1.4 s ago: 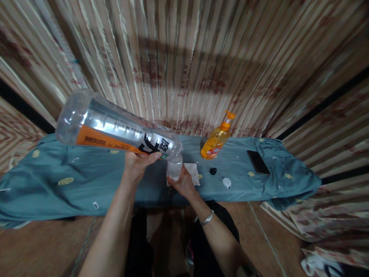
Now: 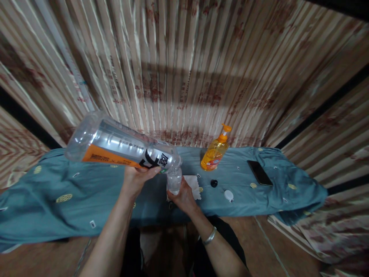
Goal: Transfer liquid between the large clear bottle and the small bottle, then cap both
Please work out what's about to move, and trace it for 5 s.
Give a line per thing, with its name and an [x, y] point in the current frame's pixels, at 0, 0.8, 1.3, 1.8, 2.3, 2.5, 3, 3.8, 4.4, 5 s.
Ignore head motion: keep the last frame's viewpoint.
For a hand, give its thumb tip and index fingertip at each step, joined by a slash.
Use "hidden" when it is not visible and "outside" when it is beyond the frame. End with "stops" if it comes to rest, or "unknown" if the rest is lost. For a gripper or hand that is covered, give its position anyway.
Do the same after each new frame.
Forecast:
large clear bottle with orange label: [123, 147] [124, 145] [124, 142] [122, 140] [122, 139] [122, 143] [124, 141] [126, 139] stops

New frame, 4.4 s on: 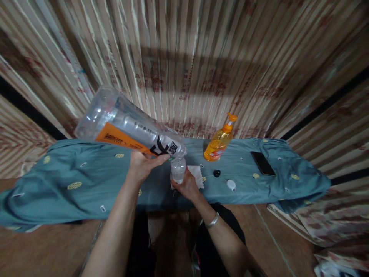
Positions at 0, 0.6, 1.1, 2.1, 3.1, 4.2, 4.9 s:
large clear bottle with orange label: [131, 129] [132, 130] [130, 128] [129, 129] [128, 124] [133, 119] [134, 119]

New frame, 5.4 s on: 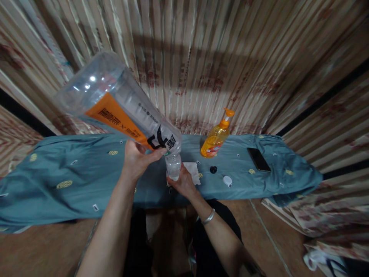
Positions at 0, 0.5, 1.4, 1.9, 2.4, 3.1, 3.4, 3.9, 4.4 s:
large clear bottle with orange label: [124, 109] [127, 108] [133, 104] [135, 102] [137, 102] [123, 114] [113, 132] [128, 154] [141, 157]
left hand: [169, 150]/[156, 139] [173, 150]/[158, 138] [173, 149]/[157, 136] [173, 147]/[157, 133] [174, 147]/[157, 132] [166, 148]/[152, 141] [151, 149]/[142, 146] [136, 153]/[143, 147] [129, 161]/[149, 152]

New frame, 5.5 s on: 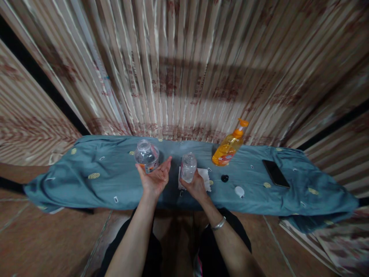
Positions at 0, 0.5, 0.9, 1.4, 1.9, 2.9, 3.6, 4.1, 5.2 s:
black bottle cap: [224, 178] [224, 178] [224, 178] [224, 178] [223, 177] [189, 155] stops
left hand: [136, 164]/[165, 158] [154, 158]/[169, 160] [193, 177]/[183, 158] [192, 175]/[185, 158] [194, 176]/[186, 160] stops
right hand: [182, 179]/[187, 167] [183, 177]/[188, 165] [184, 180]/[187, 163] [198, 175]/[203, 164] [222, 181]/[221, 171] [190, 159]/[195, 157] [191, 158]/[195, 156] [192, 161]/[191, 154] [192, 161]/[192, 153]

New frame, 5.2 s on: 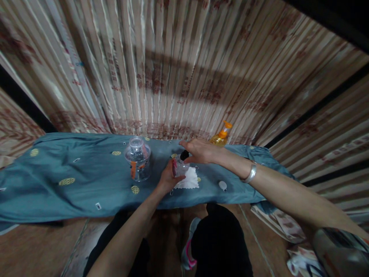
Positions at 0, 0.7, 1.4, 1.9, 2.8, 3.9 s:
small clear bottle with pink label: [180, 166] [179, 166] [180, 166] [181, 166] hidden [189, 170]
black bottle cap: [184, 155] [182, 156] [183, 156] [185, 156] hidden [193, 159]
white tissue: [188, 178] [188, 178] [184, 183] [196, 170] [187, 170] [204, 163]
right hand: [183, 161]/[183, 153] [182, 159]/[185, 157] [184, 178]/[184, 178] [195, 170]/[193, 163] [185, 171]/[190, 156] [202, 158]/[194, 155]

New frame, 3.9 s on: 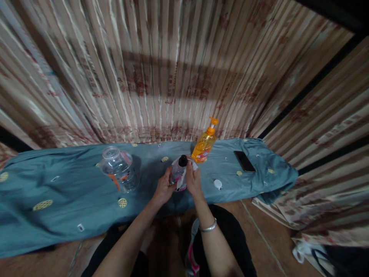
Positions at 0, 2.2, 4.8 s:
small clear bottle with pink label: [179, 174] [181, 174] [157, 165]
black bottle cap: [183, 161] [185, 163] [156, 149]
white tissue: [189, 167] [185, 155] [188, 174]
left hand: [178, 183]/[177, 168] [182, 183]/[178, 170] [161, 170]/[153, 162]
right hand: [190, 160]/[182, 157] [185, 153]/[178, 158] [186, 170]/[183, 171]

